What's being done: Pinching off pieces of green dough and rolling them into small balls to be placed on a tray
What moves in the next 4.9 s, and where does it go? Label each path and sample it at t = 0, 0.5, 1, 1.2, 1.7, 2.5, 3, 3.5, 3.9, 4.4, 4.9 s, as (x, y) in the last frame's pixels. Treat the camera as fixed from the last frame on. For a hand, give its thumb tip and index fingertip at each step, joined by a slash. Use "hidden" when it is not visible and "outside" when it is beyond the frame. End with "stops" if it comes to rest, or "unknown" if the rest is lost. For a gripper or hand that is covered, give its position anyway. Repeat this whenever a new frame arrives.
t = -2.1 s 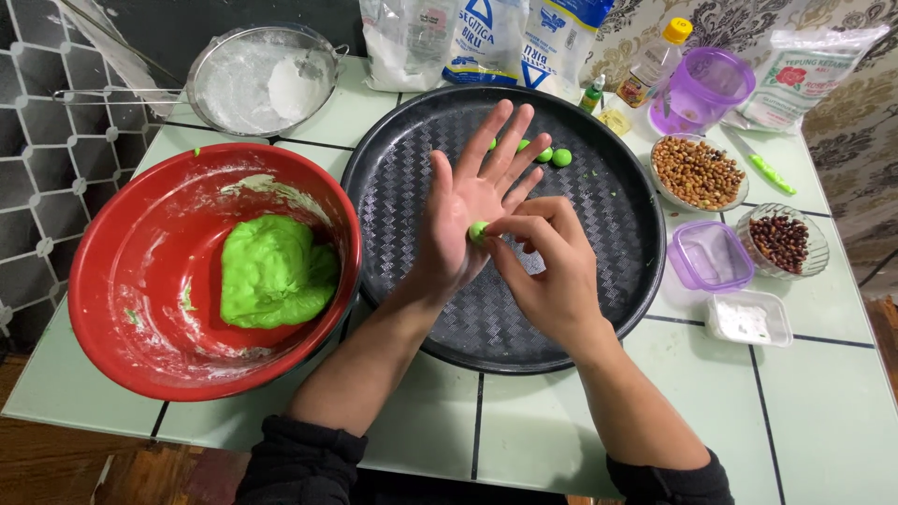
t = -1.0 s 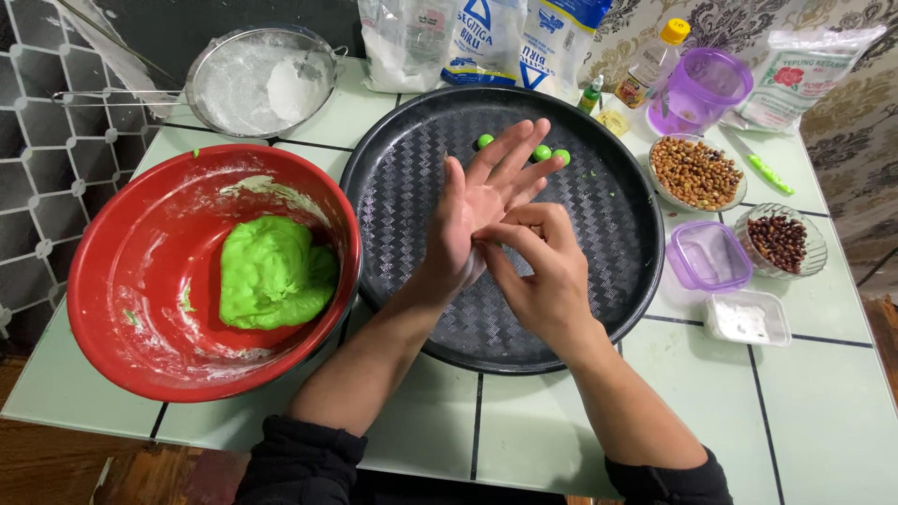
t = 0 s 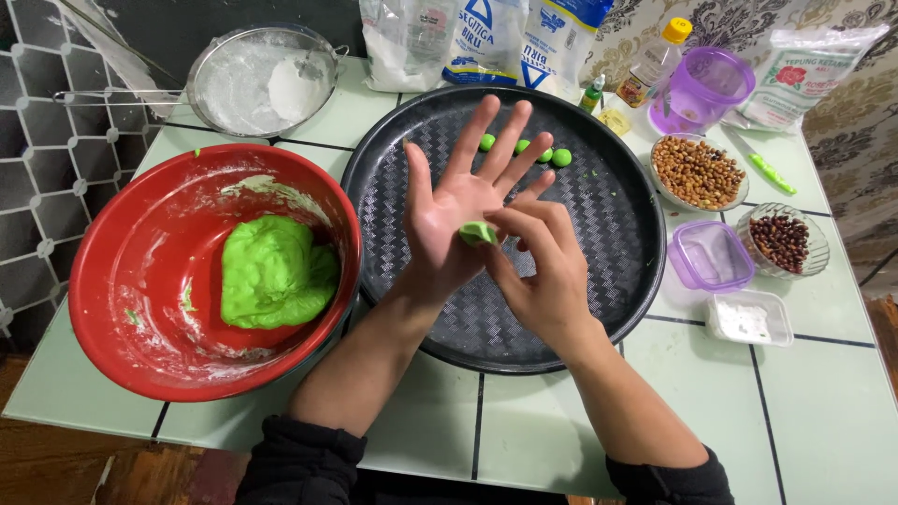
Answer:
small piece of green dough: (477, 233) (477, 231) (471, 231) (471, 232) (469, 229) (466, 230) (464, 227) (464, 226) (449, 218) (441, 211) (440, 214)
left hand: (407, 148)/(493, 100) (417, 150)/(503, 103) (399, 145)/(489, 98) (400, 143)/(489, 100) (397, 142)/(484, 100) (389, 140)/(478, 97) (386, 139)/(474, 97) (389, 140)/(473, 96) (372, 142)/(436, 113) (360, 141)/(419, 115) (361, 142)/(419, 122)
right hand: (488, 240)/(491, 215) (485, 239)/(481, 228) (488, 241)/(488, 231) (488, 240)/(493, 218) (486, 242)/(495, 220) (490, 239)/(498, 224) (493, 236)/(493, 225) (490, 235)/(491, 225) (503, 226)/(496, 204) (483, 241)/(470, 205) (474, 248)/(466, 201)

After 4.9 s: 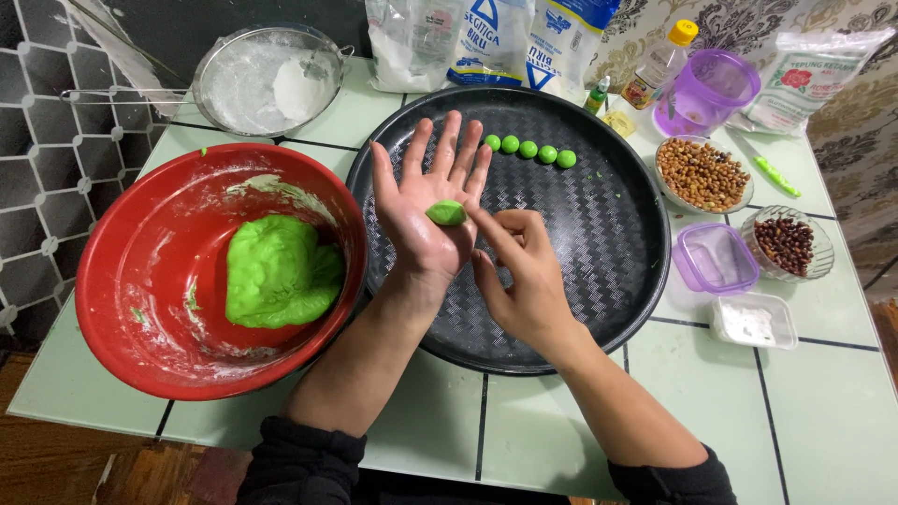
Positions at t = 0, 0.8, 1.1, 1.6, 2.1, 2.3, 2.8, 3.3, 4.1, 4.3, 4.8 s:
small piece of green dough: (446, 213) (464, 220) (470, 225) (476, 228) (497, 230) (474, 219) (496, 242) (494, 258) hidden hidden hidden
left hand: (368, 141)/(425, 122) (400, 133)/(459, 112) (422, 130)/(481, 113) (433, 130)/(498, 105) (449, 146)/(531, 135) (419, 136)/(499, 115) (446, 139)/(549, 130) (467, 152)/(559, 138) (514, 190)/(578, 168) (461, 170)/(534, 138) (499, 208)/(524, 156)
right hand: (480, 248)/(473, 201) (501, 252)/(478, 198) (507, 252)/(471, 212) (503, 239)/(502, 187) (490, 236)/(499, 213) (495, 243)/(508, 198) (482, 246)/(494, 211) (467, 265)/(489, 197) (509, 248)/(510, 195) (491, 244)/(479, 192) (493, 233)/(492, 175)

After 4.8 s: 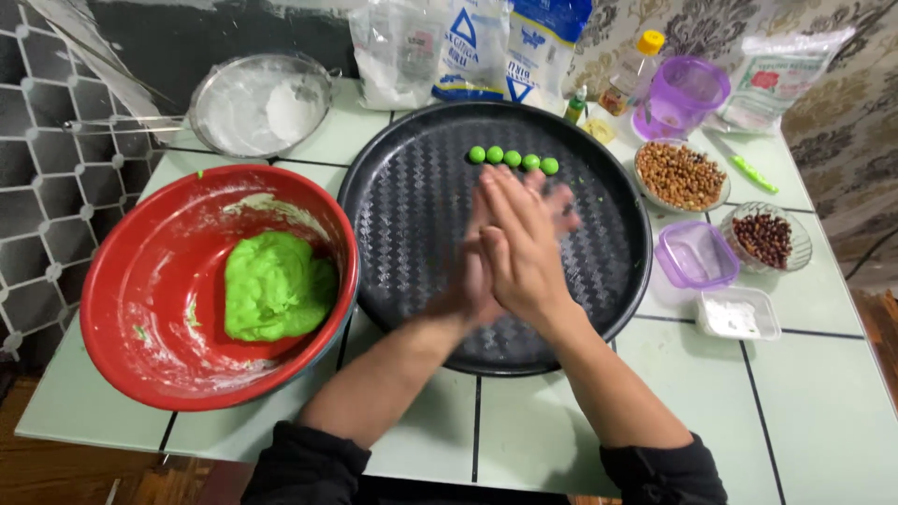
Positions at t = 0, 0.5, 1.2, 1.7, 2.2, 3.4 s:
left hand: (480, 212)/(503, 163) (499, 218)/(503, 166) (438, 163)/(519, 154) (445, 166)/(519, 155) (440, 177)/(522, 165) (437, 170)/(519, 151)
right hand: (474, 235)/(470, 181) (478, 235)/(475, 184) (451, 257)/(444, 206) (451, 261)/(443, 206) (450, 267)/(443, 213) (461, 263)/(453, 208)

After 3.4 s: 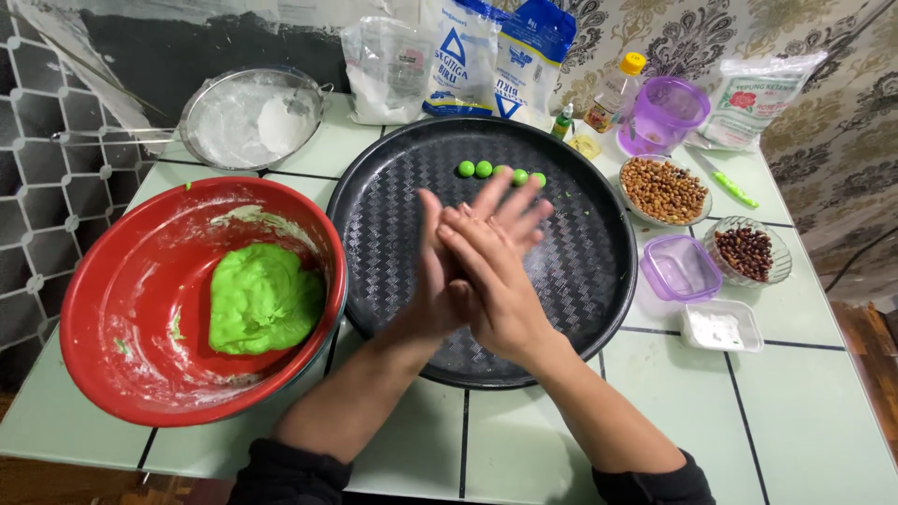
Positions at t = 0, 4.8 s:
left hand: (430, 189)/(510, 170) (493, 227)/(563, 227)
right hand: (453, 281)/(445, 226) (460, 310)/(456, 258)

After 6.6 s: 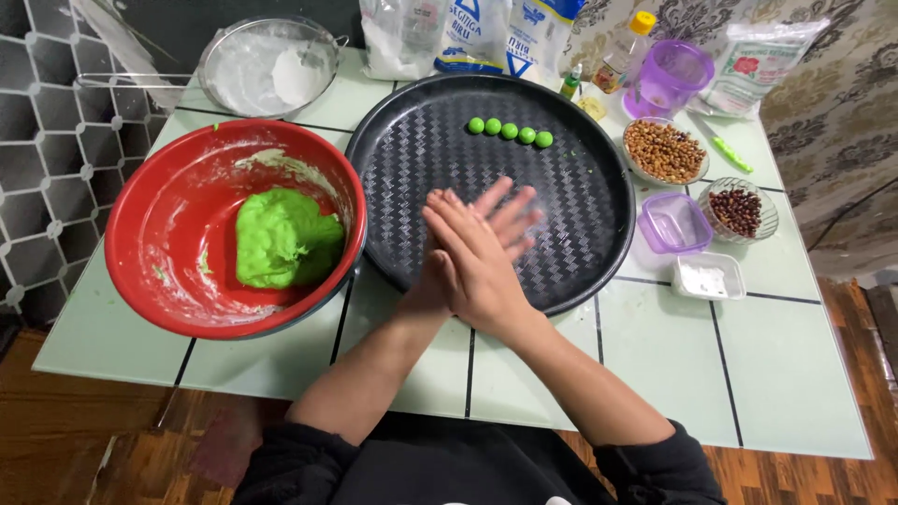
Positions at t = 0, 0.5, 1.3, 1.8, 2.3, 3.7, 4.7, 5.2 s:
left hand: (459, 202)/(507, 182) (436, 207)/(497, 191) (435, 200)/(501, 181) (471, 219)/(526, 206) (422, 199)/(495, 180) (394, 155)/(477, 125) (422, 151)/(491, 127) (441, 204)/(428, 164)
right hand: (437, 247)/(430, 202) (444, 252)/(437, 208) (437, 251)/(434, 199) (434, 274)/(430, 221) (444, 261)/(439, 214) (427, 222)/(421, 174) (445, 190)/(436, 149) (433, 206)/(426, 168)

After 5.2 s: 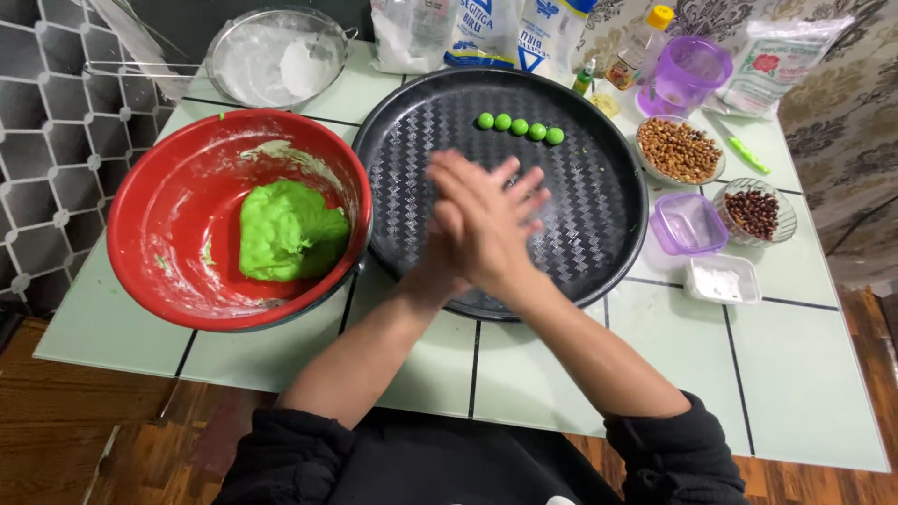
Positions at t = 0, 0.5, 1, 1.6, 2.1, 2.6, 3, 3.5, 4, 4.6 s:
small piece of green dough: hidden hidden hidden hidden hidden hidden (455, 234) (457, 241) (459, 248) (473, 262)
left hand: (454, 198)/(441, 157) (412, 164)/(490, 143) (473, 193)/(451, 156) (422, 195)/(483, 154) (391, 184)/(446, 138) (398, 178)/(442, 133) (395, 174)/(471, 140) (419, 232)/(434, 172) (397, 173)/(478, 137) (407, 167)/(506, 135)
right hand: (446, 200)/(440, 161) (441, 210)/(439, 168) (434, 207)/(433, 162) (416, 216)/(411, 168) (418, 228)/(410, 180) (436, 218)/(421, 169) (466, 252)/(469, 173) (473, 225)/(456, 146) (585, 224)/(548, 137) (567, 308)/(554, 183)

